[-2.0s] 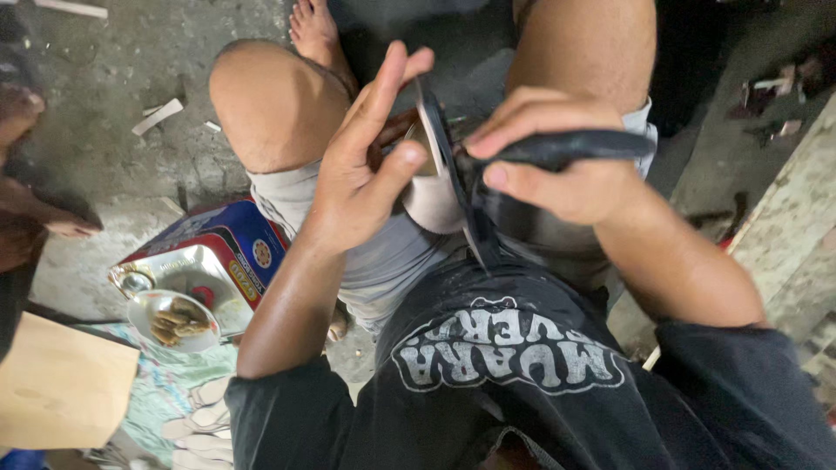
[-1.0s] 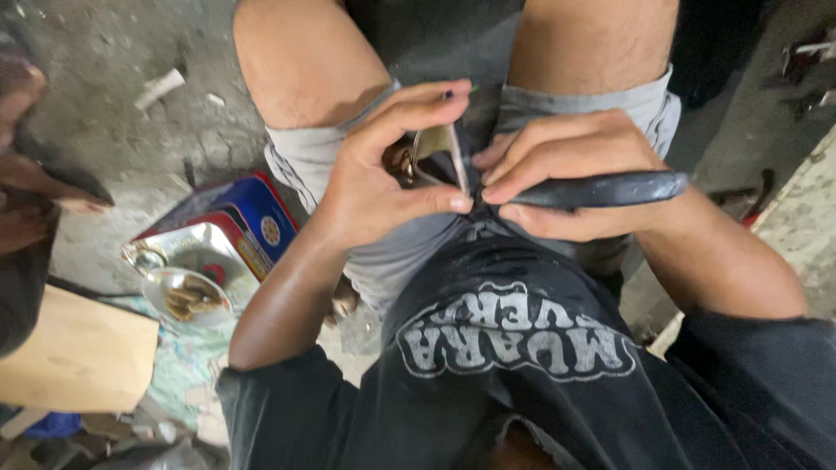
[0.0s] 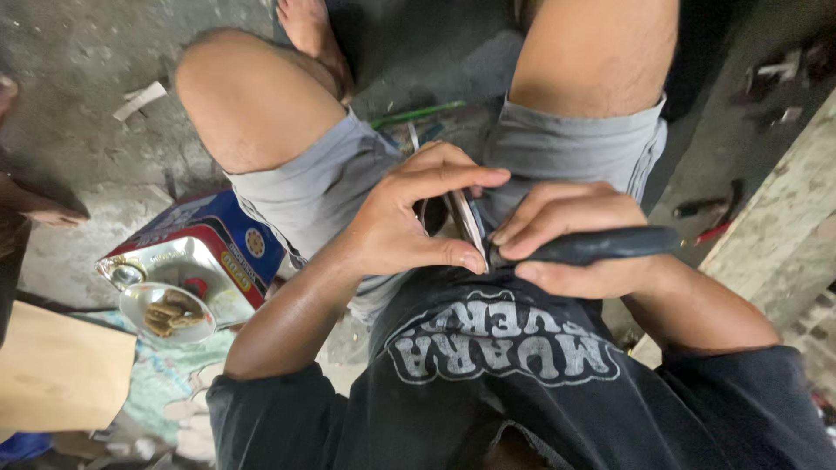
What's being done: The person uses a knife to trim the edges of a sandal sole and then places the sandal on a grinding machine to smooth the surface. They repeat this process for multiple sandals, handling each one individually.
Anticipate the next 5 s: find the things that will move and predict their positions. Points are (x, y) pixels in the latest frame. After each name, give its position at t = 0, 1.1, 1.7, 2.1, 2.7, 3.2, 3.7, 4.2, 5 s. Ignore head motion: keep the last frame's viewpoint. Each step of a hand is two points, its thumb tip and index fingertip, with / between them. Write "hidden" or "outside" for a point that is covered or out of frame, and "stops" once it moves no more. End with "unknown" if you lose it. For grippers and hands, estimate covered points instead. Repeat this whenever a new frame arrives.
black-handled hammer: (581, 245) (584, 239) (575, 256) (574, 254) (567, 199) (577, 226) (590, 229) (558, 232) (623, 242)
beige sandal with buckle strap: (460, 222) (483, 246) (465, 182) (468, 190) (471, 186) (467, 207) (481, 222) (430, 164) outside
left hand: (484, 274)/(504, 178) (495, 267)/(512, 198) (485, 245)/(449, 129) (491, 266)/(471, 160) (500, 269)/(487, 169) (472, 240)/(445, 122) (484, 254)/(474, 156) (453, 170)/(403, 36) (462, 64)/outside
right hand: (521, 276)/(515, 255) (525, 269)/(512, 247) (520, 261)/(518, 236) (520, 269)/(515, 253) (513, 209)/(512, 192) (527, 249)/(522, 231) (530, 263)/(521, 245) (574, 246)/(550, 203) outside

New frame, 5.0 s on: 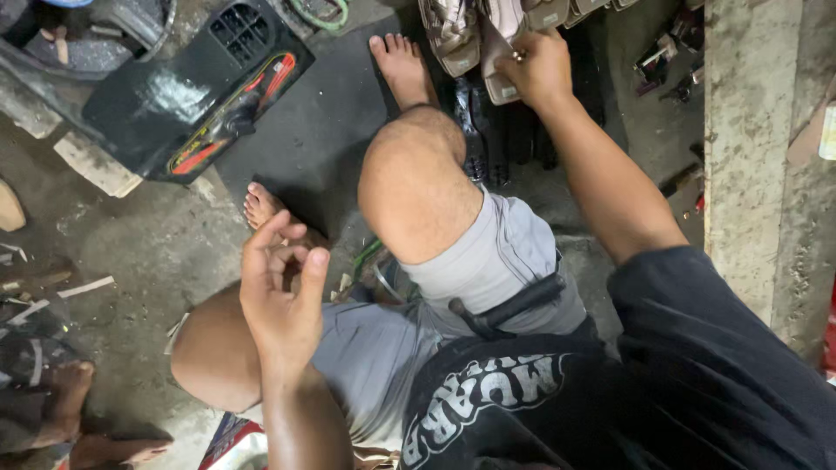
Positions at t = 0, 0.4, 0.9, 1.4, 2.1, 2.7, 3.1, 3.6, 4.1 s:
beige sandal with buckle strap: (502, 46) (494, 27) (465, 31) (366, 42) stops
black rubber sole: (196, 91) (196, 91) (171, 51) (136, 97) (142, 65) outside (95, 5) (12, 1) outside
left hand: (321, 255)/(285, 222) (323, 258)/(287, 222) (168, 131)/(141, 49) (87, 115)/(60, 72) (162, 130)/(73, 65) (108, 88)/outside (146, 120)/(79, 83) (87, 81)/(6, 84) (51, 56)/outside
right hand: (497, 60)/(514, 45) (496, 17)/(514, 5) (202, 64)/outside (203, 87)/(117, 34) (191, 79)/(113, 18) outside (162, 2)/outside (142, 7)/outside unknown

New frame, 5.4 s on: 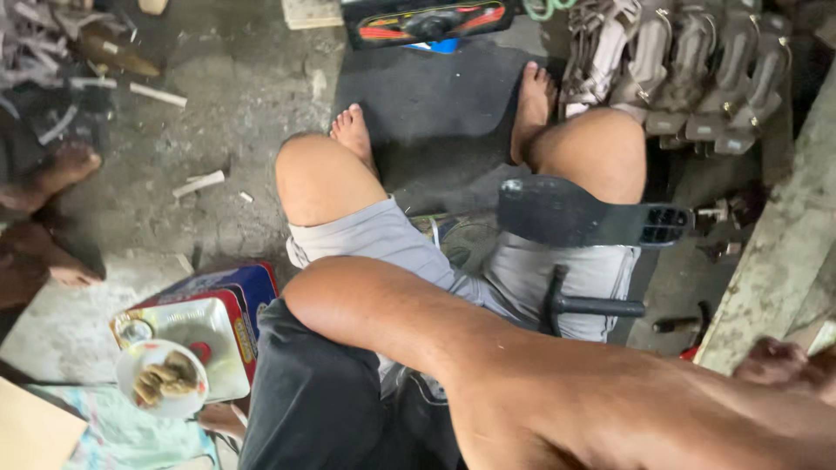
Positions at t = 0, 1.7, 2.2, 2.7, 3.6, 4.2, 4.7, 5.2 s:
black rubber sole: (588, 215) (588, 215) (588, 215) (588, 215) (687, 271) (501, 319) (477, 299) (470, 295)
beige woven-strap sandal upper: hidden outside outside outside (431, 222) (413, 249) (405, 252) (417, 241)
left hand: (579, 346)/(619, 314) (478, 59)/(442, 5) (471, 57)/outside (431, 25)/outside (417, 187)/(394, 134) (383, 238)/(403, 199) (382, 249)/(416, 208) (407, 266)/(414, 211)
right hand: (830, 369)/(807, 351) outside outside outside (705, 261)/(699, 261) (505, 294)/(495, 262) (468, 272)/(470, 242) (468, 275)/(470, 246)

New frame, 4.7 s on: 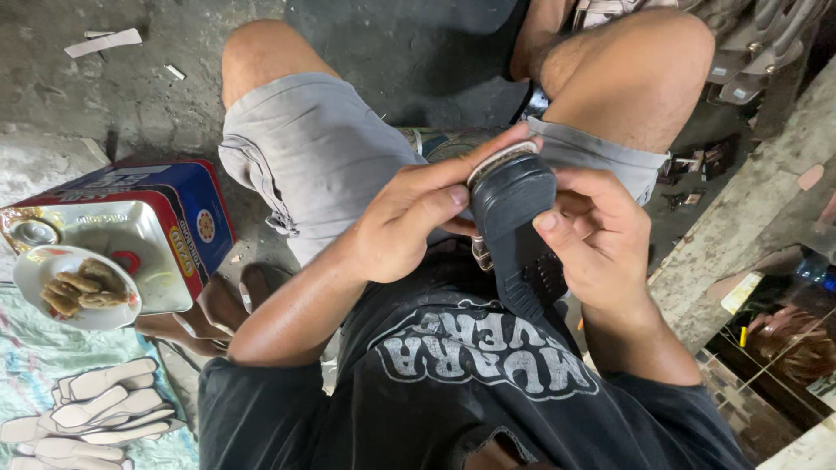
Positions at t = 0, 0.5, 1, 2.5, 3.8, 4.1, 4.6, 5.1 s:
black rubber sole: (522, 235) (518, 230) (483, 238) (557, 198) (517, 204) (516, 204) (504, 203) (530, 121)
beige woven-strap sandal upper: (486, 196) (494, 175) (474, 183) (536, 171) (567, 164) (563, 166) (579, 175) (568, 167)
left hand: (459, 188)/(510, 131) (498, 224)/(510, 138) (504, 219)/(509, 157) (509, 247)/(476, 255) (546, 180)/(555, 149) (533, 177)/(544, 152) (514, 173)/(515, 151) (544, 109)/(533, 60)
right hand: (542, 220)/(551, 181) (540, 223)/(550, 186) (518, 232)/(525, 191) (608, 170)/(637, 150) (593, 191)/(609, 172) (590, 201)/(600, 189) (605, 235)/(648, 169) (621, 178)/(646, 162)

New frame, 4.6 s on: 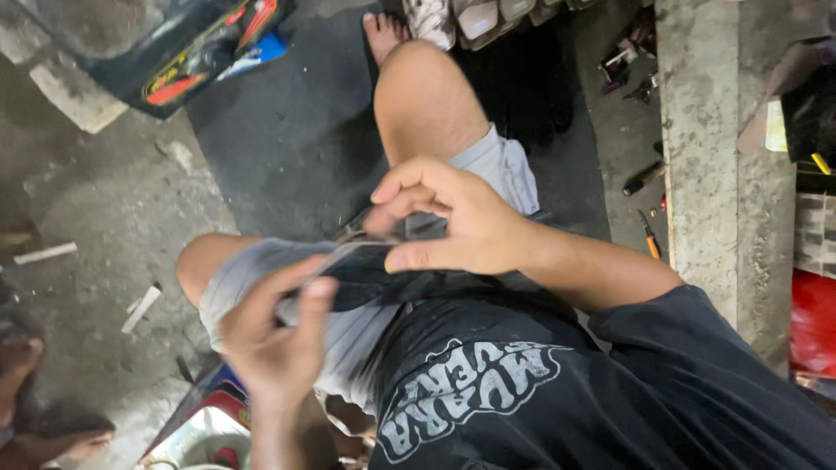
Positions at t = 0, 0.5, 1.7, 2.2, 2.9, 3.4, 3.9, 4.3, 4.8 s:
black rubber sole: (372, 274) (353, 198) (403, 180) (398, 190) (466, 218) (429, 263) (338, 261) (357, 261) (339, 244)
beige woven-strap sandal upper: (353, 248) (365, 233) (414, 193) (408, 199) (474, 257) (426, 346) (342, 283) (353, 293) (365, 264)
left hand: (313, 281)/(302, 267) (301, 222)/(263, 206) (418, 204)/(410, 190) (410, 210)/(403, 197) (443, 231)/(431, 212) (426, 345)/(376, 310) (349, 302)/(307, 287) (352, 298)/(329, 291) (277, 317)/(262, 263)
right hand: (404, 275)/(386, 211) (430, 195)/(425, 178) (454, 185)/(451, 157) (474, 191)/(459, 162) (554, 264)/(534, 209) (442, 357)/(412, 315) (360, 271)/(344, 249) (361, 289)/(356, 274) (376, 291)/(375, 265)

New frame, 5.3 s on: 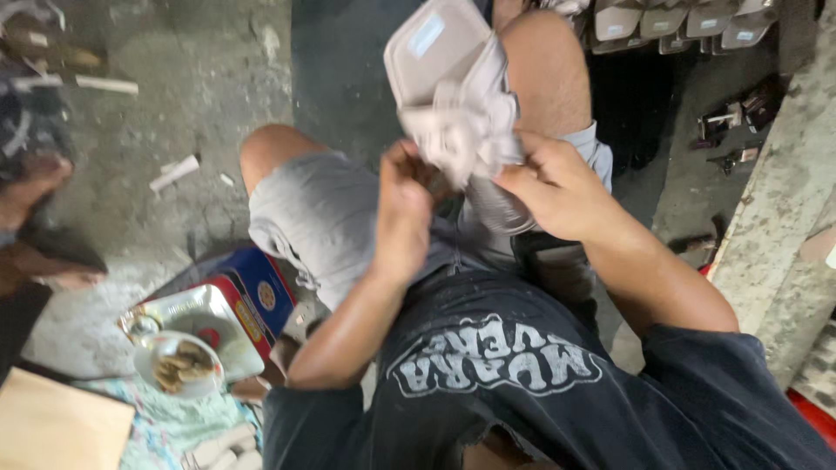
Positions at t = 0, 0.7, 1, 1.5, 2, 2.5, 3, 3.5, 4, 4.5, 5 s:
black-handled hammer: hidden hidden hidden (533, 242) (548, 268) (544, 272) (532, 256) (533, 246) (538, 229) (542, 222) (555, 180)
black rubber sole: (481, 144) (463, 184) (455, 201) (443, 230) (458, 233) (462, 232) (459, 239) (459, 236) (464, 241) (468, 240) (472, 193)
beige woven-strap sandal upper: (460, 111) (448, 190) (448, 197) (418, 227) (434, 226) (443, 225) (439, 231) (438, 224) (441, 233) (444, 232) (447, 188)
left hand: (427, 188)/(424, 141) (420, 169)/(435, 138) (420, 166)/(435, 138) (438, 226)/(400, 125) (454, 280)/(423, 150) (464, 284)/(437, 154) (456, 268)/(434, 168) (458, 250)/(438, 166) (460, 243)/(439, 162) (459, 228)/(449, 162) (457, 180)/(444, 115)
right hand: (500, 171)/(489, 159) (503, 204)/(499, 193) (500, 202)/(496, 202) (533, 263)/(497, 239) (506, 281)/(494, 263) (493, 283)/(485, 271) (483, 267)/(476, 256) (481, 252)/(476, 239) (490, 243)/(483, 231) (493, 238)/(487, 223) (504, 194)/(498, 178)

